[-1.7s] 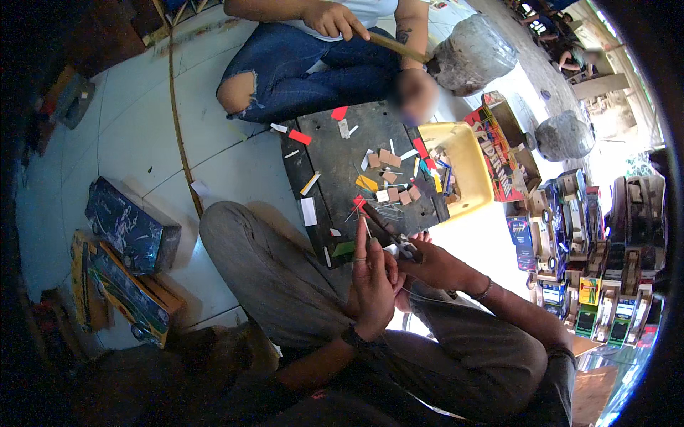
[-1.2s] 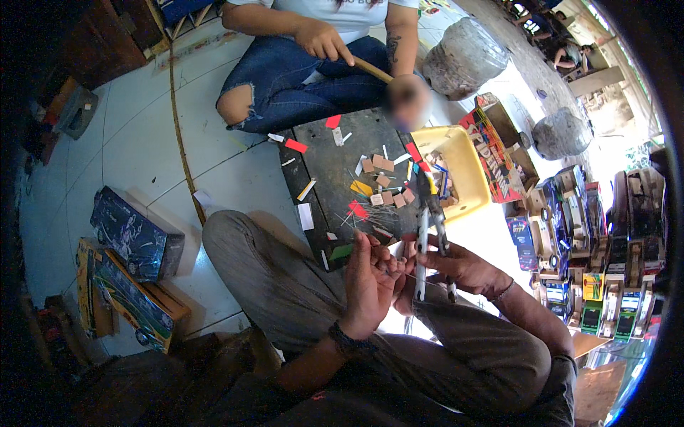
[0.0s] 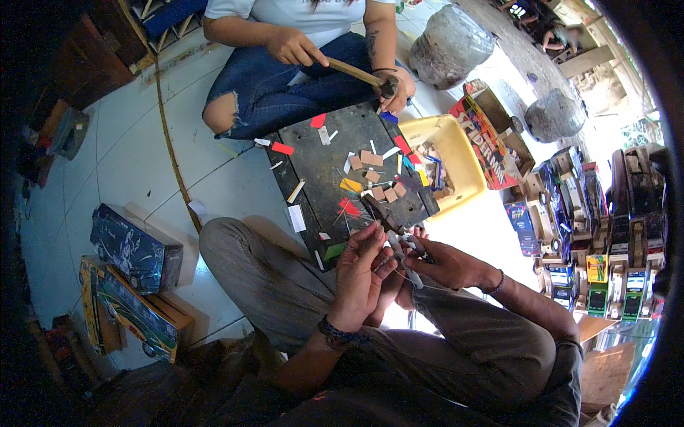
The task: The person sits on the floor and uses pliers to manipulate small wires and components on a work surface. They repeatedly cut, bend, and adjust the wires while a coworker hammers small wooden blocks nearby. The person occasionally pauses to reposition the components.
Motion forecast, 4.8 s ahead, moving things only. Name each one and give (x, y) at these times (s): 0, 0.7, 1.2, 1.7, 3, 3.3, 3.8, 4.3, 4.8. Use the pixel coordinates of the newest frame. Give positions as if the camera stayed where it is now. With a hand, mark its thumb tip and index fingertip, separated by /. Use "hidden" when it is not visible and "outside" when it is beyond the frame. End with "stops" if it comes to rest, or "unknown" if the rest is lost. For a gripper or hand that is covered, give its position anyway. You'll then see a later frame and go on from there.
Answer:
metal snips with white handles: (400, 232) (400, 234) (401, 234) (405, 235) (406, 245) (407, 245) (399, 245) (397, 227) (412, 224)
long thin metal wire: (410, 280) (411, 284) (413, 287) (415, 289) (416, 293) (415, 294) (403, 291) (402, 283) (411, 265)
left hand: (376, 236)/(375, 226) (379, 238)/(380, 230) (380, 240)/(382, 231) (382, 239)/(383, 232) (385, 246)/(385, 236) (387, 245)/(387, 238) (382, 244)/(381, 238) (377, 244)/(377, 238) (377, 243)/(359, 217)
right hand: (409, 263)/(410, 253) (416, 261)/(411, 240) (415, 263)/(415, 231) (422, 272)/(415, 237) (423, 275)/(415, 248) (423, 275)/(417, 248) (415, 279)/(417, 270) (420, 249)/(425, 234) (424, 251)/(416, 248)

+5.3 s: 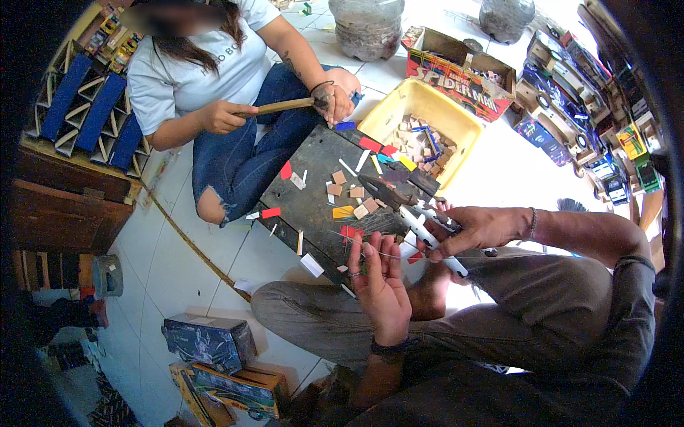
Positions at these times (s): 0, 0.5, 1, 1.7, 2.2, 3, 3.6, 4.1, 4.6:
metal snips with white handles: (411, 212) (410, 217) (417, 224) (416, 233) (417, 233) (415, 232) (414, 230) (409, 224) (409, 217)
long thin metal wire: (427, 257) (448, 265) (453, 259) (458, 269) (458, 269) (459, 270) (461, 271) (454, 262) (427, 252)
left hand: (370, 249)/(349, 235) (390, 249)/(387, 231) (399, 246)/(407, 233) (407, 247)/(416, 241) (405, 247)/(415, 246) (406, 247)/(414, 243) (406, 247)/(416, 244) (397, 247)/(403, 235) (360, 243)/(362, 230)
right hand: (437, 258)/(429, 248) (435, 239)/(427, 225) (449, 241)/(430, 222) (452, 240)/(438, 219) (452, 242)/(443, 218) (449, 240)/(435, 217) (444, 236)/(443, 220) (434, 236)/(438, 213) (439, 257)/(433, 249)

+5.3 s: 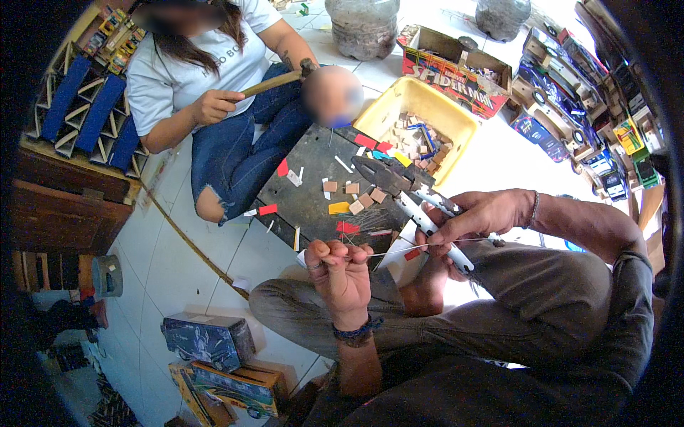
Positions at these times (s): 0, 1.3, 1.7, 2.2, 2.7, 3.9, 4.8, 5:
metal snips with white handles: (413, 200) (418, 211) (420, 209) (418, 215) (433, 189) (418, 190) (414, 217) (416, 219)
long thin metal wire: (417, 248) (432, 254) (429, 250) (444, 251) (411, 215) (368, 231) (448, 280) (451, 282)
left hand: (323, 261)/(320, 253) (355, 266)/(335, 261) (353, 256)/(330, 255) (371, 276)/(360, 273) (309, 244)/(297, 235) (331, 225)/(320, 201) (396, 234)/(400, 227) (398, 233)/(404, 230)
right hand: (435, 242)/(424, 247) (442, 247)/(426, 253) (436, 244)/(429, 257) (436, 249)/(421, 253) (438, 203)/(426, 226) (448, 245)/(440, 241) (435, 245)/(435, 226) (438, 247)/(434, 227)

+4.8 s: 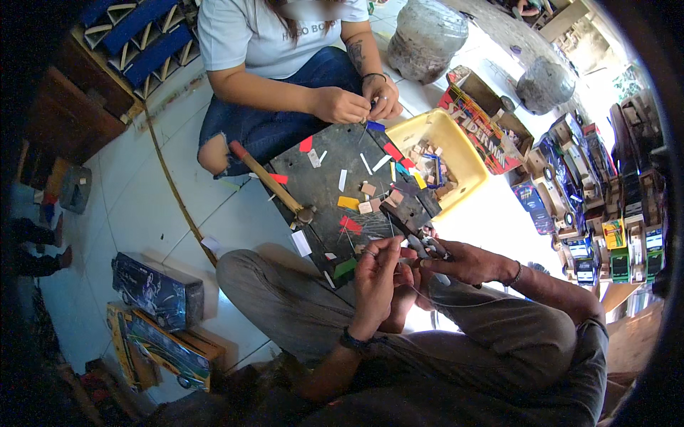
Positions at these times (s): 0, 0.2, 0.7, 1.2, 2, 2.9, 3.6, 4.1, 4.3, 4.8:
long thin metal wire: (430, 301) (432, 304) (435, 305) (435, 307) (433, 305) (436, 292) (414, 281) (428, 286) (436, 291) (439, 295)
left hand: (396, 245)/(400, 240) (398, 245)/(402, 244) (400, 247)/(403, 246) (400, 248)/(401, 250) (400, 251)/(402, 252) (397, 256)/(391, 240) (361, 243)/(351, 224) (379, 250)/(374, 228) (393, 253)/(388, 232) (401, 257)/(401, 239)
right hand: (427, 267)/(426, 251) (428, 269)/(425, 251) (429, 264)/(423, 245) (427, 265)/(425, 254) (425, 266)/(424, 252) (422, 252)/(423, 243) (440, 279)/(437, 274) (430, 267)/(429, 269) (435, 256)/(433, 256) (431, 262)/(429, 265)

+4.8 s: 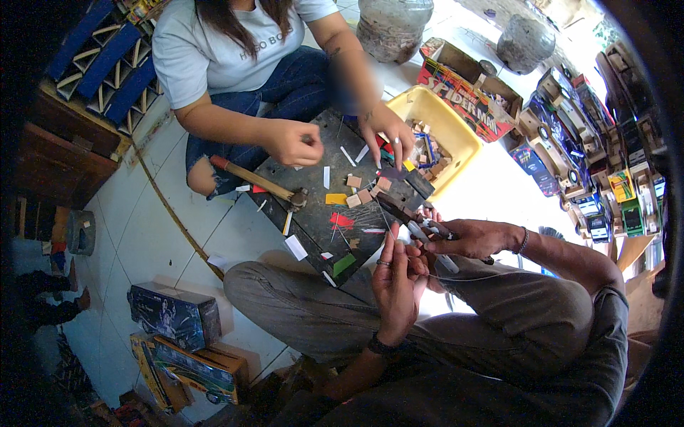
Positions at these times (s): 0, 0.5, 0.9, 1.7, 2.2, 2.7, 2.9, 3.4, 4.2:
metal snips with white handles: (417, 222) (415, 224) (414, 224) (411, 226) (403, 222) (424, 213) (421, 234) (413, 226) (414, 224)
long thin metal wire: (444, 279) (446, 281) (446, 281) (447, 280) (447, 276) (447, 263) (434, 261) (437, 278) (439, 266)
left hand: (398, 246)/(396, 226) (402, 246)/(402, 226) (403, 247)/(403, 227) (400, 248)/(402, 231) (398, 249)/(398, 231) (410, 248)/(387, 220) (383, 239)/(366, 217) (394, 243)/(387, 224) (409, 244)/(413, 232)
right hand: (430, 246)/(431, 248) (432, 248)/(429, 237) (432, 249)/(430, 233) (425, 249)/(427, 247) (419, 239)/(425, 226) (436, 235)/(440, 241) (438, 263)/(438, 267) (428, 253)/(421, 230) (434, 247)/(424, 229)

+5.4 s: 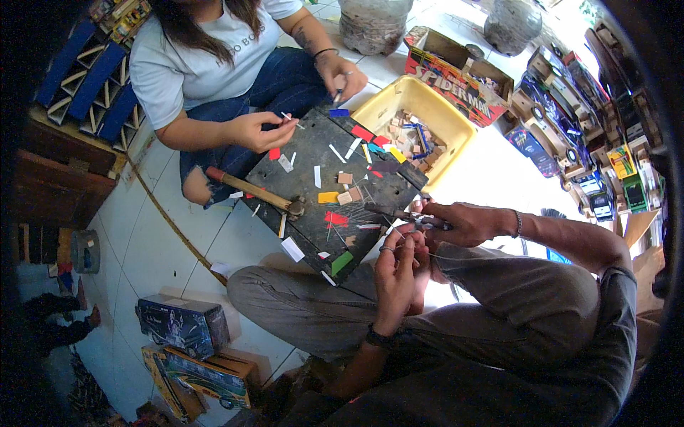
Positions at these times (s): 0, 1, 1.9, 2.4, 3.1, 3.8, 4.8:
metal snips with white handles: (413, 218) (397, 218) (413, 207) (410, 217) (410, 221) (410, 221) (399, 216)
long thin metal wire: (444, 257) (430, 246) (439, 252) (444, 255) (447, 257) (447, 256) (446, 250)
left hand: (410, 239)/(414, 229) (387, 239)/(381, 226) (395, 235)/(399, 223) (400, 236)/(406, 230) (405, 237)/(410, 230) (407, 239)/(409, 231) (401, 239)/(402, 233)
right hand: (432, 236)/(420, 219) (419, 242)/(426, 229) (431, 227)/(427, 219) (433, 238)/(419, 220) (433, 240)/(417, 222) (429, 238)/(421, 225) (419, 223)/(419, 203)

